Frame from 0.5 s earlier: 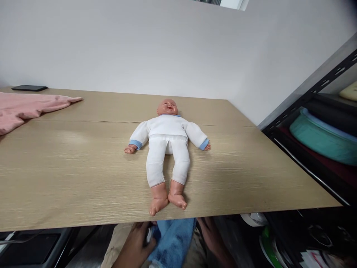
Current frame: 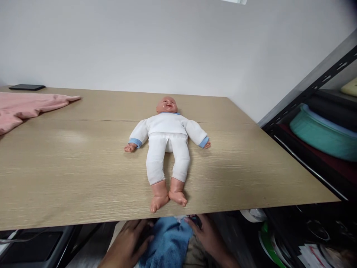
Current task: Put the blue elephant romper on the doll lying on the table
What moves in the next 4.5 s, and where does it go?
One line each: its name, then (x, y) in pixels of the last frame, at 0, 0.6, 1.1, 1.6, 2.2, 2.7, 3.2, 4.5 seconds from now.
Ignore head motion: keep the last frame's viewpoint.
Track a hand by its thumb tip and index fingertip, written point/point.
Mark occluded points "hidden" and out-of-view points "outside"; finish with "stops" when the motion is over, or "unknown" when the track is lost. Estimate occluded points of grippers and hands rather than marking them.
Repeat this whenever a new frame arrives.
blue elephant romper: (168, 243) (178, 251) (181, 219) (174, 191) (172, 155) (163, 161) (164, 160) (171, 185)
left hand: (149, 238)/(154, 228) outside (145, 214)/(151, 213) (154, 167)/(161, 171) (161, 137)/(166, 132) (160, 135)/(159, 135) (150, 162)/(158, 156) (160, 175)/(159, 174)
right hand: (185, 218)/(186, 214) outside/(176, 251) (212, 211)/(216, 219) (198, 198)/(198, 176) (196, 129)/(196, 132) (173, 164)/(176, 153) (170, 156)/(166, 148) (170, 172)/(165, 161)

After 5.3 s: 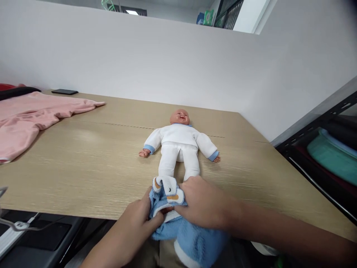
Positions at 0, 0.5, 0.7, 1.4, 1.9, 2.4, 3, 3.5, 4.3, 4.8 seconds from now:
blue elephant romper: (180, 218) (179, 215) (177, 209) (179, 190) (179, 185) (179, 175) (184, 184) (192, 179) (188, 179) (191, 170)
left hand: (166, 208)/(168, 199) (163, 207)/(167, 196) (166, 199)/(167, 183) (166, 184)/(159, 170) (162, 177)/(163, 168) (158, 166)/(163, 165) (187, 176)/(186, 157) (185, 185)/(188, 177) (180, 184)/(183, 182) (195, 180)/(199, 175)

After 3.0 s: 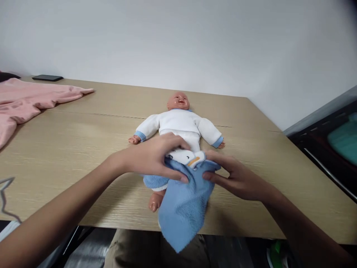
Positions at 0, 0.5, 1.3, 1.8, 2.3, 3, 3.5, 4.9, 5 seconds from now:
blue elephant romper: (184, 190) (195, 184) (189, 185) (192, 173) (197, 176) (199, 190) (195, 195) (198, 185) (198, 185)
left hand: (188, 182)/(187, 156) (185, 194)/(190, 181) (179, 193)/(182, 187) (198, 189)/(203, 179) (194, 179)/(199, 169) (193, 191)/(195, 177) (183, 193)/(206, 173) (193, 182)/(199, 175) (192, 183)/(202, 173)
right hand: (201, 174)/(200, 174) (207, 172)/(197, 175) (202, 183)/(190, 182) (198, 184)/(198, 176) (208, 170)/(206, 166) (205, 201)/(202, 177) (198, 208)/(204, 184) (209, 187)/(211, 179) (208, 188)/(212, 174)

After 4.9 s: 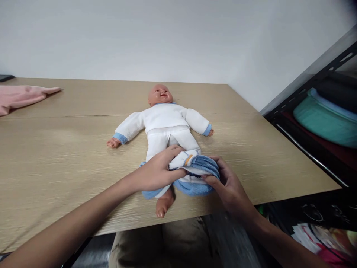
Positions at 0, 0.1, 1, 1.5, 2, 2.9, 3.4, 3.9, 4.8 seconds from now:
blue elephant romper: (190, 173) (190, 172) (188, 173) (189, 179) (195, 187) (196, 179) (193, 174) (189, 168) (175, 154)
left hand: (185, 170)/(190, 163) (184, 172)/(192, 160) (183, 172)/(189, 159) (186, 174)/(191, 165) (188, 183)/(189, 181) (192, 171)/(188, 172) (189, 180)/(191, 176) (198, 171)/(185, 159) (146, 135)/(145, 138)
right hand: (200, 172)/(202, 164) (200, 173)/(202, 160) (208, 173)/(209, 168) (193, 197)/(190, 171) (196, 188)/(196, 180) (199, 185)/(204, 176) (203, 182)/(211, 166) (208, 174)/(200, 163) (191, 123)/(191, 128)

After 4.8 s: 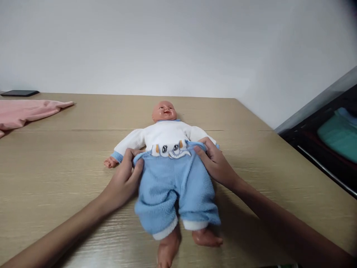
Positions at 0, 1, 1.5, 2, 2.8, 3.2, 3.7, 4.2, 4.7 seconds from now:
baby doll in white outfit: (168, 140) (172, 140) (175, 136) (177, 142) (172, 141) (172, 141) (172, 141) (172, 141) (170, 138)
blue elephant romper: (176, 181) (175, 170) (178, 164) (179, 173) (172, 171) (176, 170) (174, 169) (168, 167) (163, 164)
left hand: (145, 157)/(144, 160) (145, 169)/(150, 153) (146, 156)/(152, 154) (147, 152)/(157, 150) (145, 138)/(145, 141) (152, 138)/(152, 142) (144, 135)/(143, 141) (137, 135)/(136, 140) (138, 139)/(139, 139)
right hand: (195, 145)/(195, 150) (198, 162)/(194, 154) (197, 144)/(188, 146) (202, 143)/(195, 149) (196, 140)/(199, 140) (191, 138)/(190, 142) (196, 128)/(197, 128) (136, 131)/(129, 129) (140, 124)/(131, 119)

